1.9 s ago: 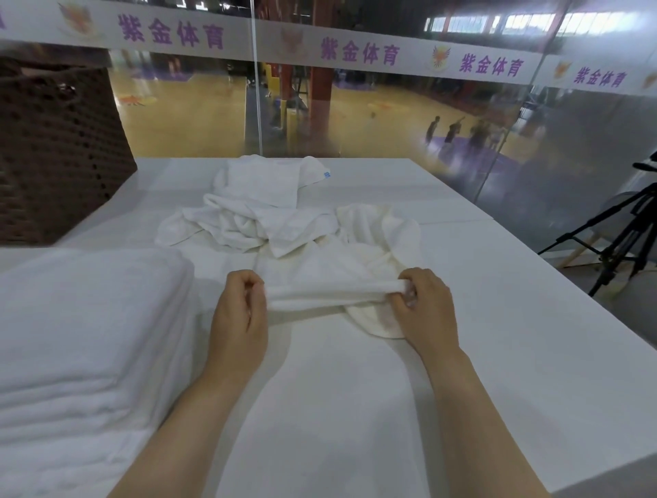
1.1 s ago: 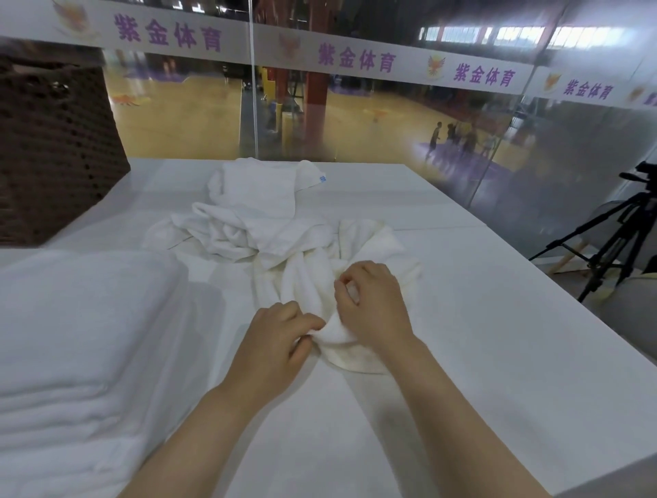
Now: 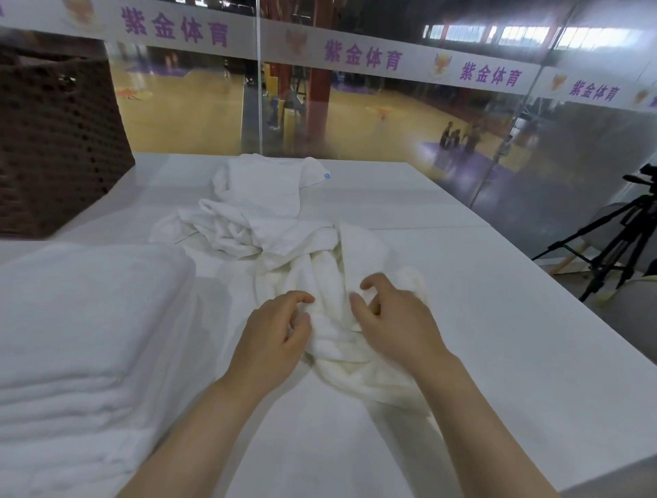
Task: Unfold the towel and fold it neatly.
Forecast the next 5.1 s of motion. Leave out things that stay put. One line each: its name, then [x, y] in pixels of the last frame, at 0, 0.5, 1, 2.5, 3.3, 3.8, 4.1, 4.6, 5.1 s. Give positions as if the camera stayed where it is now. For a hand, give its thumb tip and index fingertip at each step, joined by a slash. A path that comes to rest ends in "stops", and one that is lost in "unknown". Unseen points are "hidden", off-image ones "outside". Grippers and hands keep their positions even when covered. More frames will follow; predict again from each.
cream towel: [339, 313] [342, 315] [352, 320] [317, 339] [357, 346] [379, 311] [373, 268] [385, 214] [417, 162]
left hand: [305, 310]/[316, 299] [277, 332]/[304, 289] [291, 306]/[297, 275] [288, 288]/[283, 278] [319, 304]/[318, 290] [298, 188]/[296, 176] [275, 102]/[270, 91] outside outside
right hand: [355, 294]/[360, 289] [349, 246]/[369, 245] [379, 263]/[373, 246] [310, 284]/[298, 281] [387, 308]/[379, 282] [480, 265]/[458, 248] [505, 241]/[505, 228] [596, 122]/[549, 134] outside

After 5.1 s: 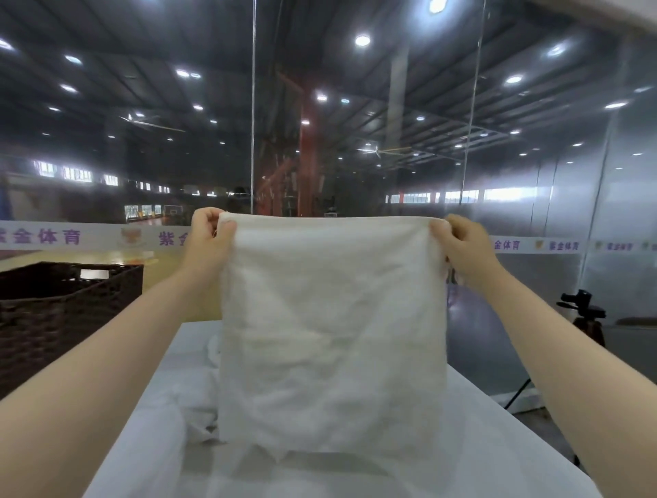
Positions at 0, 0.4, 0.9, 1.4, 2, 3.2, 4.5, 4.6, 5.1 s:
cream towel: [334, 334] [325, 333] [333, 369] [371, 348] [407, 338] outside outside stops
left hand: [229, 221]/[224, 216] [227, 218]/[223, 212] [242, 255]/[243, 263] [301, 253]/[297, 253] [332, 298]/[332, 295] [340, 450]/[352, 458] [373, 392]/[377, 404] [373, 400]/[378, 402] [360, 386]/[365, 377]
right hand: [432, 228]/[446, 244] [431, 234]/[431, 237] [432, 261]/[432, 268] [458, 276]/[458, 283] [502, 315]/[500, 319] [500, 450]/[495, 457] [482, 423]/[476, 407] stops

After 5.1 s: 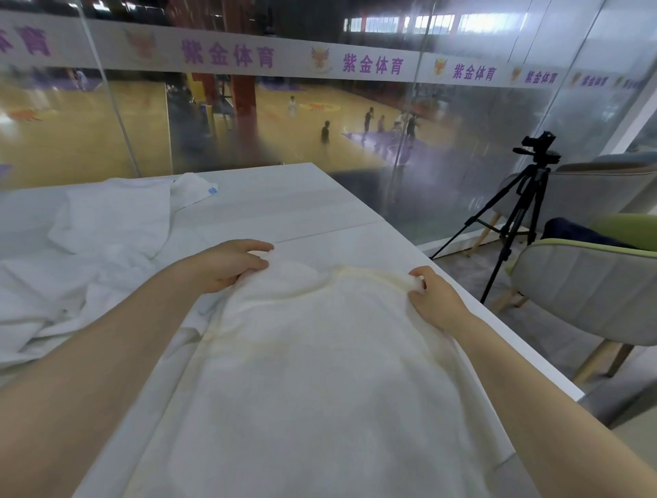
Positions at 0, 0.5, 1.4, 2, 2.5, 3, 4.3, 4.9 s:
cream towel: [323, 385] [324, 380] [331, 370] [336, 338] [345, 347] [344, 371] [335, 375] [347, 373]
left hand: [267, 265]/[276, 252] [240, 263]/[240, 261] [264, 256]/[260, 266] [251, 216]/[254, 218] [223, 272]/[230, 267] [210, 374]/[217, 372] [326, 346]/[323, 310] [280, 343]/[268, 302]
right hand: [417, 292]/[412, 274] [412, 272]/[419, 280] [413, 263]/[420, 270] [440, 227]/[431, 229] [473, 274]/[466, 274] [468, 376]/[468, 379] [344, 345]/[341, 315] [422, 354]/[436, 321]

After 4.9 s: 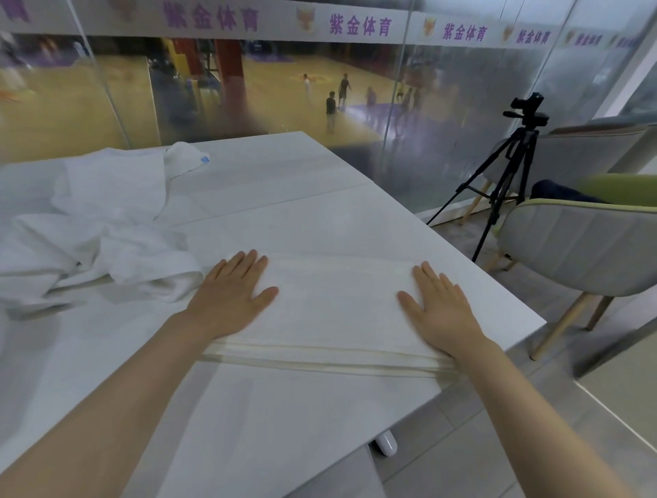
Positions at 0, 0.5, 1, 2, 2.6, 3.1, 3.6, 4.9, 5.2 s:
cream towel: [337, 311] [364, 318] [356, 315] [331, 314] [292, 313] [263, 321] [301, 312] [287, 335] [295, 366]
left hand: [275, 286]/[263, 254] [297, 295]/[294, 264] [464, 376]/[468, 338] [421, 318]/[412, 302] [244, 314]/[234, 322] [220, 341]/[209, 343] [254, 303]/[258, 263] [269, 264]/[280, 262] [261, 312]/[271, 295]
right hand: [403, 292]/[417, 266] [438, 295]/[447, 271] [451, 280]/[458, 270] [416, 222]/[427, 218] [271, 224]/[268, 222] [244, 258]/[242, 261] [290, 252]/[292, 246] [320, 282]/[332, 266] [322, 311]/[324, 295]

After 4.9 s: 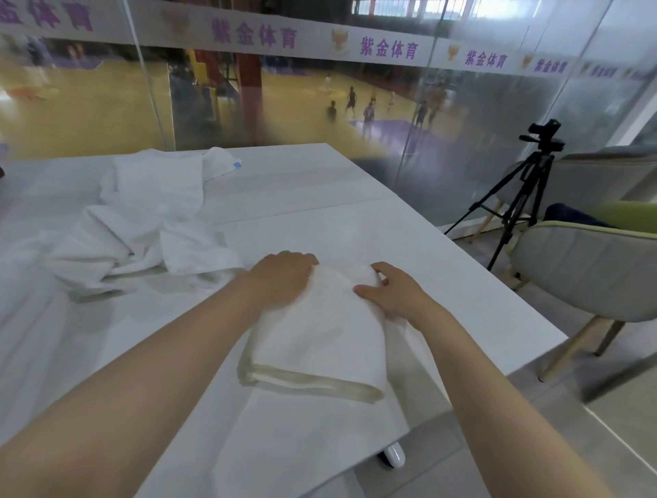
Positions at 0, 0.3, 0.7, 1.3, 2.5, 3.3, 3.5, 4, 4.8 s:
cream towel: [320, 334] [331, 362] [327, 367] [227, 270] outside outside outside outside outside
left hand: [308, 265]/[315, 264] [302, 309]/[308, 294] [288, 318]/[289, 306] [120, 265]/[108, 239] unknown
right hand: [355, 285]/[365, 271] [359, 311]/[360, 297] [363, 316]/[367, 301] [245, 241]/[241, 218] outside outside unknown

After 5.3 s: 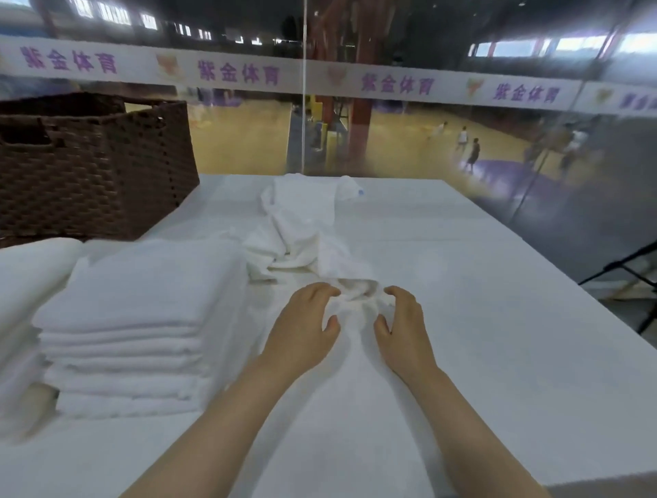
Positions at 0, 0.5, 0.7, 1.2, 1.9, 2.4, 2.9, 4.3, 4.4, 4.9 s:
white towel: [303, 257] [303, 257] [298, 245] [302, 250] [331, 275] [343, 277] [349, 286] [353, 292] [372, 299] [377, 300]
left hand: [336, 315]/[339, 289] [315, 318]/[316, 291] [316, 305]/[304, 275] [306, 296]/[311, 298] [336, 322]/[342, 301] [310, 318]/[339, 300] [338, 312]/[354, 321] [360, 342]/[368, 343] [364, 342]/[373, 345] [371, 353]/[377, 355]
right hand: [381, 319]/[386, 292] [336, 282]/[336, 258] [333, 280]/[328, 276] [348, 274]/[335, 257] [393, 289]/[399, 287] [441, 295]/[446, 271] [429, 297]/[430, 299] [437, 293]/[422, 288] [461, 309]/[453, 311] [411, 288]/[425, 296]

